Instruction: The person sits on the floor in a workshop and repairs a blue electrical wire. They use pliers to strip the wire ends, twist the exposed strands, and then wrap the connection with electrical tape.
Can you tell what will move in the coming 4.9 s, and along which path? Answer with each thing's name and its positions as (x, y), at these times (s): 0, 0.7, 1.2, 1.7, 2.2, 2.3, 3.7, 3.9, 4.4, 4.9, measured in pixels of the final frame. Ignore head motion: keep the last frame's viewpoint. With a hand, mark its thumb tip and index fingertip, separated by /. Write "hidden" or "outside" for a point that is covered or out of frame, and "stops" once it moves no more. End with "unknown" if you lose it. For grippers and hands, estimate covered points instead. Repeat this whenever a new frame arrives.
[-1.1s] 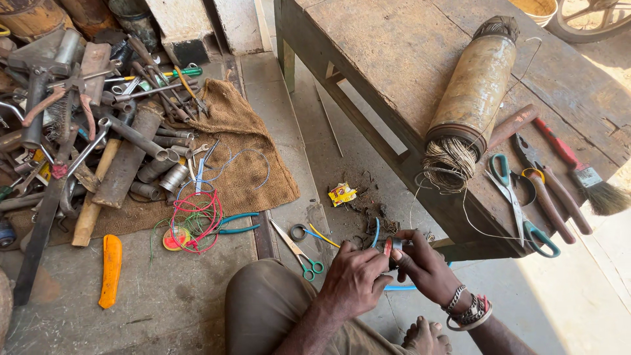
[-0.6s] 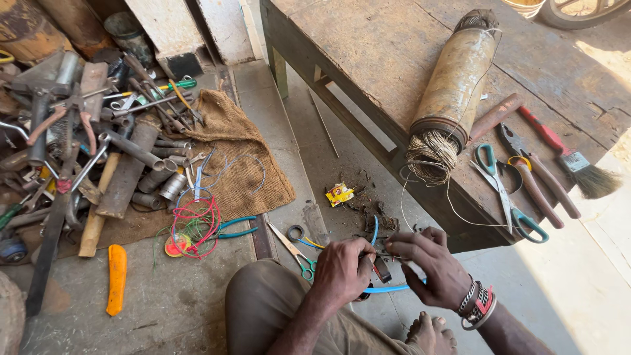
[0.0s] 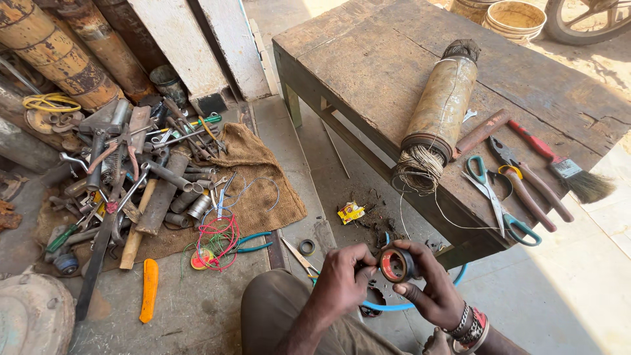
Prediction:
black electrical tape roll: (396, 264) (389, 289) (398, 294) (398, 251) (399, 292) (396, 292) (394, 296) (390, 296) (405, 252) (391, 273)
blue electrical wire: (388, 307) (396, 304) (379, 308) (401, 281) (393, 314) (392, 317) (384, 315) (375, 310) (396, 288) (396, 304)
left hand: (373, 269)/(369, 266) (380, 277)/(382, 272) (376, 275)/(380, 270) (387, 281)/(382, 280) (381, 275)/(382, 270) (377, 276)/(379, 272) (374, 280)/(378, 277) (373, 280)/(379, 278) (383, 282)/(379, 281) (383, 273)/(377, 271)
right hand: (396, 286)/(400, 244) (395, 278)/(396, 279) (393, 286)/(387, 277) (400, 260)/(399, 236) (405, 274)/(403, 268) (404, 276)/(402, 267) (402, 272)/(401, 267) (404, 293)/(394, 282) (401, 271)/(408, 232) (399, 262)/(396, 243)

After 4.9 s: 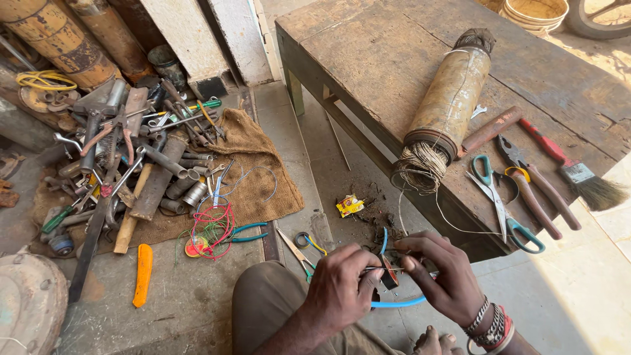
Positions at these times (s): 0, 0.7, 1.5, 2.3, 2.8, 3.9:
black electrical tape roll: (388, 272) (411, 256) (407, 288) (391, 269) (408, 278) (415, 335)
blue electrical wire: (392, 304) (393, 297) (376, 299) (386, 311) (387, 317) (378, 321)
left hand: (381, 272)/(375, 269) (378, 280)/(374, 280) (379, 273)/(380, 270) (378, 258)/(376, 260) (388, 275)/(386, 273) (373, 252)/(373, 253)
right hand: (398, 262)/(396, 242) (405, 273)/(415, 233) (392, 302)/(396, 272) (395, 285)/(384, 247) (400, 291)/(390, 275) (410, 353)/(400, 332)

